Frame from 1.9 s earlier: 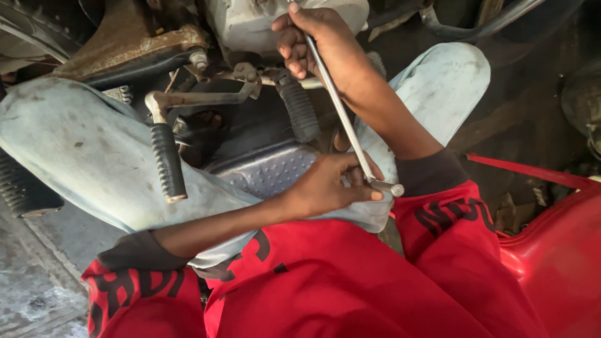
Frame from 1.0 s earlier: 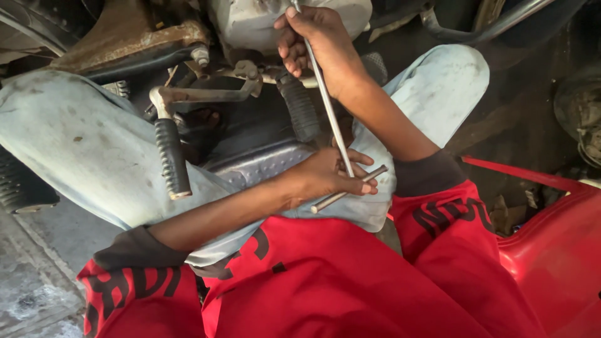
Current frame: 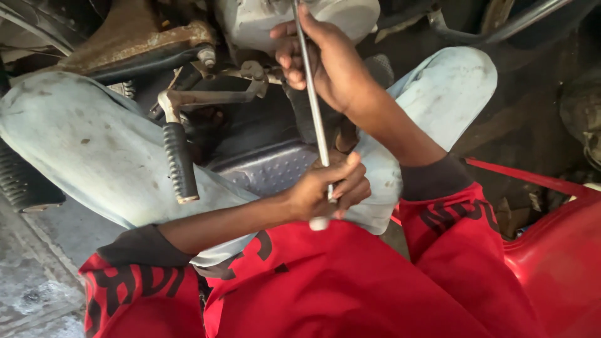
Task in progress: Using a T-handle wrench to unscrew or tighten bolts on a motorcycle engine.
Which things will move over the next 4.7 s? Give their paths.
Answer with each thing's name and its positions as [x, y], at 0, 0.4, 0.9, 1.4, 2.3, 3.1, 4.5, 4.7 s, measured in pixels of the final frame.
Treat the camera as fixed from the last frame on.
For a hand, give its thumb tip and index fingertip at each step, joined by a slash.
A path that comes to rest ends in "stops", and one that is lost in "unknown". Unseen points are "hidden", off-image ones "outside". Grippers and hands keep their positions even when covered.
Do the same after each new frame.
metal T-handle wrench: [314, 105] [322, 103] [319, 108] [318, 103] [330, 104] [328, 107] [334, 109] [334, 106]
left hand: [355, 151]/[334, 193] [373, 165]/[364, 176] [358, 207]/[384, 198] [365, 180]/[359, 201] [329, 114]/[362, 100] [345, 119]/[371, 112] [350, 129]/[362, 137] [352, 128]/[361, 133]
right hand: [306, 6]/[277, 39] [301, 26]/[288, 47] [295, 22]/[280, 42] [292, 27]/[274, 33] [312, 28]/[282, 47] [319, 30]/[292, 44] [319, 45]/[309, 57] [331, 42]/[307, 44]

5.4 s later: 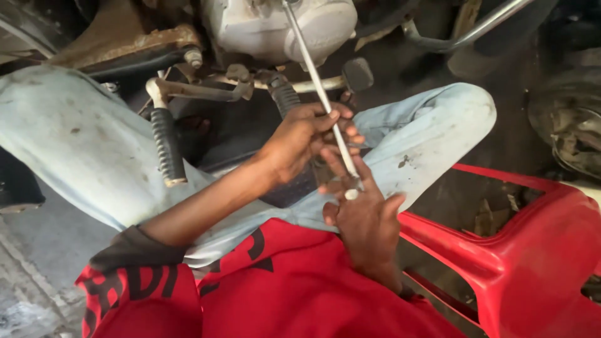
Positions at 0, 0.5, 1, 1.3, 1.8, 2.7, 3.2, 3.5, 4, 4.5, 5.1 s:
metal T-handle wrench: [323, 97] [316, 99] [311, 101] [302, 101] [299, 104] [307, 99] [316, 101] [319, 103] [320, 103] [303, 107] [303, 106]
left hand: [334, 112]/[345, 119] [329, 107]/[344, 112] [326, 96]/[340, 105] [320, 96]/[334, 102] [314, 97]/[327, 108] [311, 90]/[319, 115] [316, 83]/[327, 110] [314, 79]/[325, 107] [319, 72]/[330, 96] [295, 57]/[308, 79] [296, 59]/[309, 81]
right hand: [395, 204]/[347, 153] [326, 189]/[324, 178] [397, 185]/[342, 175] [358, 212]/[314, 197] [291, 215]/[295, 207] [364, 204]/[347, 155] [326, 229]/[345, 158] [325, 227]/[345, 155] [335, 236]/[328, 157] [333, 213]/[318, 218] [320, 218]/[296, 213]

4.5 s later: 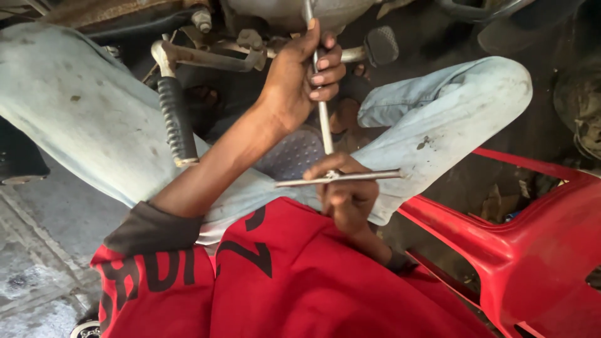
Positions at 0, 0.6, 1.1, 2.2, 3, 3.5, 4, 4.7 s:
metal T-handle wrench: [318, 77] [319, 76] [321, 78] [312, 71] [337, 74] [335, 73] [350, 77] [343, 80]
left hand: [312, 19]/[325, 46] [313, 22]/[326, 48] [314, 43]/[326, 56] [283, 22]/[299, 67] [330, 49]/[342, 59] [331, 47]/[348, 58] [358, 74]/[357, 80] [352, 66]/[371, 50]
right hand: [344, 194]/[327, 198] [331, 199]/[304, 191] [316, 197]/[316, 200] [317, 181]/[342, 141] [354, 170]/[338, 149] [364, 170]/[338, 151] [368, 182]/[344, 169] [386, 216]/[381, 199]

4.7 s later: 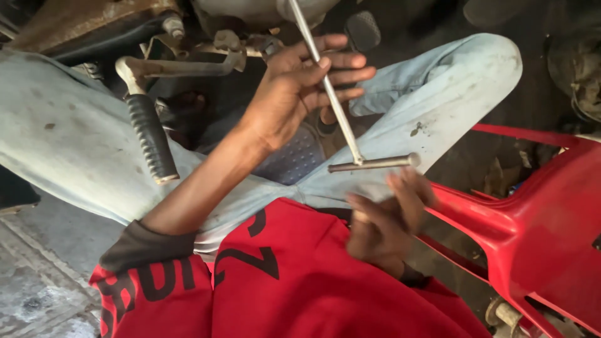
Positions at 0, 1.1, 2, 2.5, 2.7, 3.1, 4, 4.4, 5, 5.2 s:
metal T-handle wrench: [321, 70] [320, 74] [306, 74] [314, 71] [315, 70] [304, 76] [299, 84] [314, 85] [320, 80] [329, 75]
left hand: [328, 55]/[347, 36] [324, 45]/[344, 44] [318, 49]/[331, 37] [308, 37]/[317, 33] [304, 37]/[316, 36] [291, 30]/[318, 32] [293, 32]/[306, 40] [299, 42]/[324, 38] [306, 43]/[326, 32] [318, 50]/[336, 46]
right hand: [380, 206]/[372, 191] [368, 228]/[343, 172] [362, 224]/[346, 196] [379, 163]/[331, 158] [373, 154]/[323, 153] [360, 202]/[372, 187] [316, 209]/[342, 158] [332, 185]/[334, 159] [362, 168]/[350, 146] [368, 160]/[357, 140]

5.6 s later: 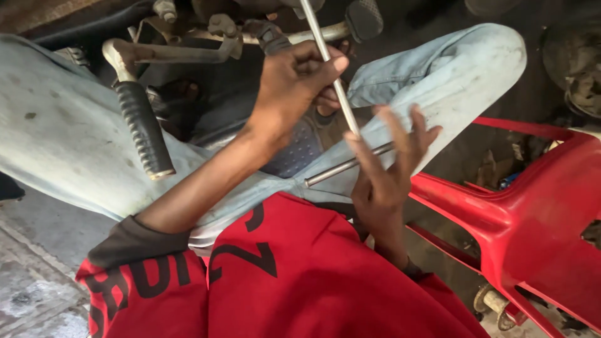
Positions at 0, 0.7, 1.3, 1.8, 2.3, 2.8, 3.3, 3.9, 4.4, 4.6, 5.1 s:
metal T-handle wrench: [331, 68] [321, 60] [308, 60] [319, 63] [316, 62] [321, 62] [328, 63] [315, 64] [315, 62] [305, 63] [324, 58]
left hand: [344, 62]/[343, 60] [324, 47]/[332, 33] [329, 69]/[327, 75] [318, 43]/[321, 34] [336, 71]/[337, 83] [327, 53]/[342, 44] [343, 66]/[336, 84] [329, 84]/[328, 90] [337, 68]/[341, 74] [334, 88]/[318, 93] [336, 73]/[343, 72]
right hand: [363, 160]/[346, 139] [320, 3]/[289, 9] [288, 21]/[288, 11] outside outside outside/[287, 6] outside outside outside/[297, 6] outside [283, 7]/outside

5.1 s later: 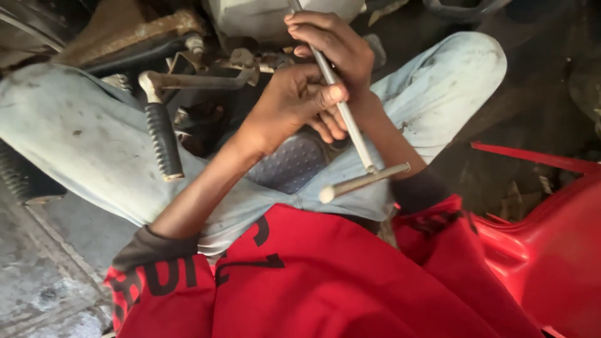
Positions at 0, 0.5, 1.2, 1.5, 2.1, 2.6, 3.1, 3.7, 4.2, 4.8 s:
metal T-handle wrench: [332, 83] [344, 77] [324, 80] [316, 87] [319, 88] [306, 93] [307, 94] [329, 93] [303, 87] [321, 86]
left hand: [340, 94]/[348, 94] [335, 118]/[360, 95] [326, 111]/[350, 95] [311, 110]/[320, 103] [319, 97]/[343, 87] [320, 106]/[336, 92] [327, 115]/[315, 98] [319, 106]/[346, 91] [329, 104]/[324, 90] [313, 106]/[329, 92]
right hand: [297, 43]/[294, 25] [309, 51]/[301, 24] [301, 65]/[300, 45] [294, 72]/[289, 48] [295, 50]/[292, 29] [294, 64]/[295, 43] [287, 68]/[289, 45] [301, 64]/[299, 43] [293, 86]/[295, 61] [302, 66]/[308, 29]

